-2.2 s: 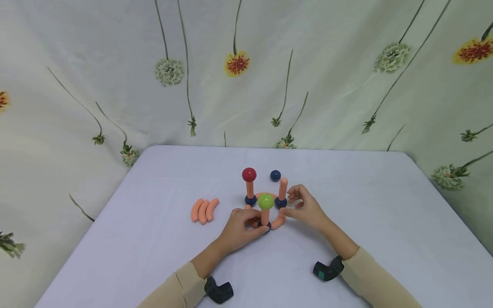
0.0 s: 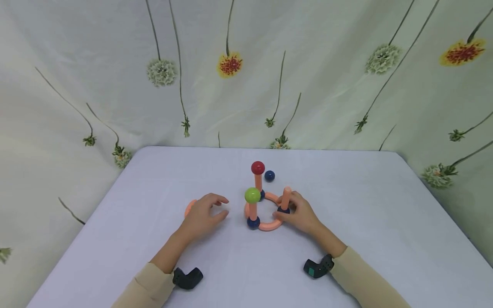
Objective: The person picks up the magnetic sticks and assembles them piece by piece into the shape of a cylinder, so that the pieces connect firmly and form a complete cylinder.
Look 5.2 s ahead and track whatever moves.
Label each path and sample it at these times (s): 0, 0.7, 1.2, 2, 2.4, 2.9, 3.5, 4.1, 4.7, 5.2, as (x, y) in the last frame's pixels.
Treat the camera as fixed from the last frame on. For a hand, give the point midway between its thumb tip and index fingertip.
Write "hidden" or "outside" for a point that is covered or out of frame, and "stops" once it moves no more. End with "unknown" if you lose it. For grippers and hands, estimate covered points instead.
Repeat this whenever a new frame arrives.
curved peach magnetic stick: hidden (209, 207) (213, 203) (226, 198) (234, 181) (242, 177) (242, 176) (246, 176) stops
left hand: (218, 208) (200, 206) (203, 203) (220, 195) (229, 177) (236, 173) (237, 172) (239, 175) (241, 174) (235, 183)

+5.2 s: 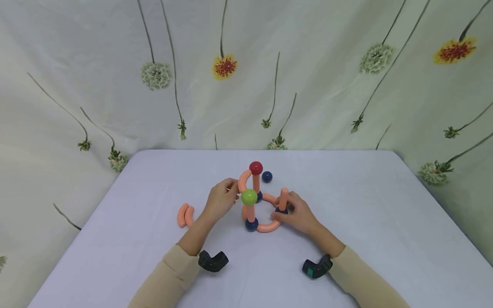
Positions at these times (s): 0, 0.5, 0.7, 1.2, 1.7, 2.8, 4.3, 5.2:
dark blue magnetic ball: (267, 177) (267, 177) (267, 177) (267, 177) (267, 177) (267, 177) (271, 173) (277, 176)
left hand: (232, 185) (240, 205) (239, 205) (239, 197) stops
right hand: (264, 209) (263, 208) (263, 209) (260, 214) (260, 218) (264, 177) (260, 174) (267, 177)

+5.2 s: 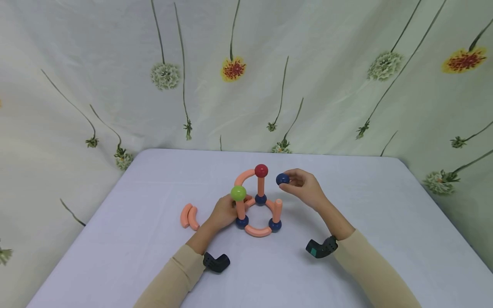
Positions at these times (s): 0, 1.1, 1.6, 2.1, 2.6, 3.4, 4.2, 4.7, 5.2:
magnetic stick and ball frame: (259, 209) hidden (260, 207) (260, 207) (260, 208) (259, 208) (260, 207) (269, 200) (269, 200)
curved peach magnetic stick: (243, 176) hidden (243, 176) (243, 175) (243, 176) (243, 176) (246, 175) (261, 167) (266, 166)
dark blue magnetic ball: (283, 180) (280, 192) (279, 195) (280, 194) (280, 195) (280, 195) (280, 195) (286, 193) (279, 196)
right hand: (272, 180) (269, 192) (268, 196) (267, 203) (268, 215) (263, 205) (262, 205) (275, 206) (275, 209)

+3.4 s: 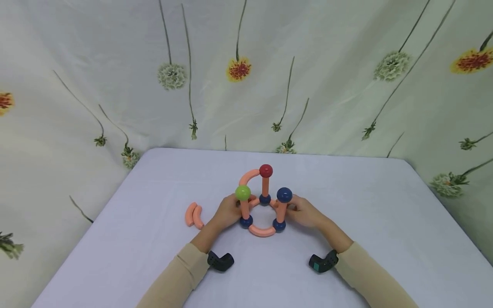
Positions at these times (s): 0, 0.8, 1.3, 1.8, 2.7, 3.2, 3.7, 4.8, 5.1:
magnetic stick and ball frame: (263, 208) (264, 207) (273, 200) (273, 200) (269, 201) stops
curved peach magnetic stick: (248, 175) (250, 175) (265, 167) (271, 166) stops
dark blue magnetic ball: (284, 195) (285, 195) (290, 194) (283, 196) (267, 200) stops
left hand: (247, 199) (244, 199) (240, 197) (243, 200) (241, 198) (241, 198) (241, 198) (232, 201) (217, 204)
right hand: (268, 205) (267, 205) (279, 207) (279, 210) (267, 224) (255, 224) stops

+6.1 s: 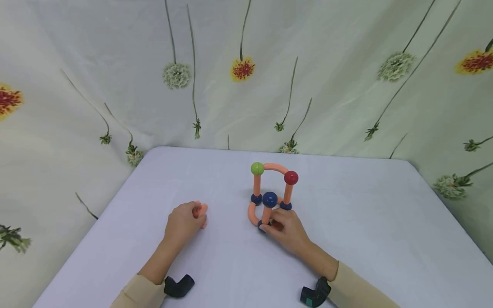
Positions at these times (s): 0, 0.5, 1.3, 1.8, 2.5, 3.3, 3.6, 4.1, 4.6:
curved peach magnetic stick: (202, 211) (206, 215) (215, 209) (230, 199) (244, 187) (247, 182) (250, 184) (253, 185) (254, 185)
left hand: (192, 213) (198, 216) (209, 207) (222, 198) (237, 186) (239, 181) (241, 182) (244, 180) (245, 180)

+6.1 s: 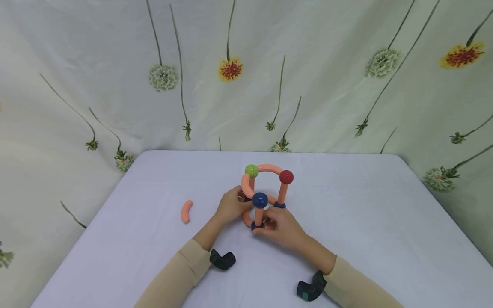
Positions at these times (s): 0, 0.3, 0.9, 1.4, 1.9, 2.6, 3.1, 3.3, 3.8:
curved peach magnetic stick: (270, 168) (271, 168) (272, 169) (274, 169) (279, 173) (283, 182) stops
curved peach magnetic stick: (246, 187) (245, 187) (246, 186) (247, 185) (246, 180) (249, 176) stops
dark blue magnetic ball: (260, 200) (260, 201) (259, 200) (258, 200) (253, 199) (242, 194) (240, 190) stops
left hand: (242, 197) (243, 197) (244, 196) (245, 196) (248, 195) (255, 197) (256, 197) (256, 196) (235, 194)
right hand: (246, 226) (255, 223) (279, 205) (272, 207) (272, 214) (268, 225) (265, 226) (264, 226) (260, 227)

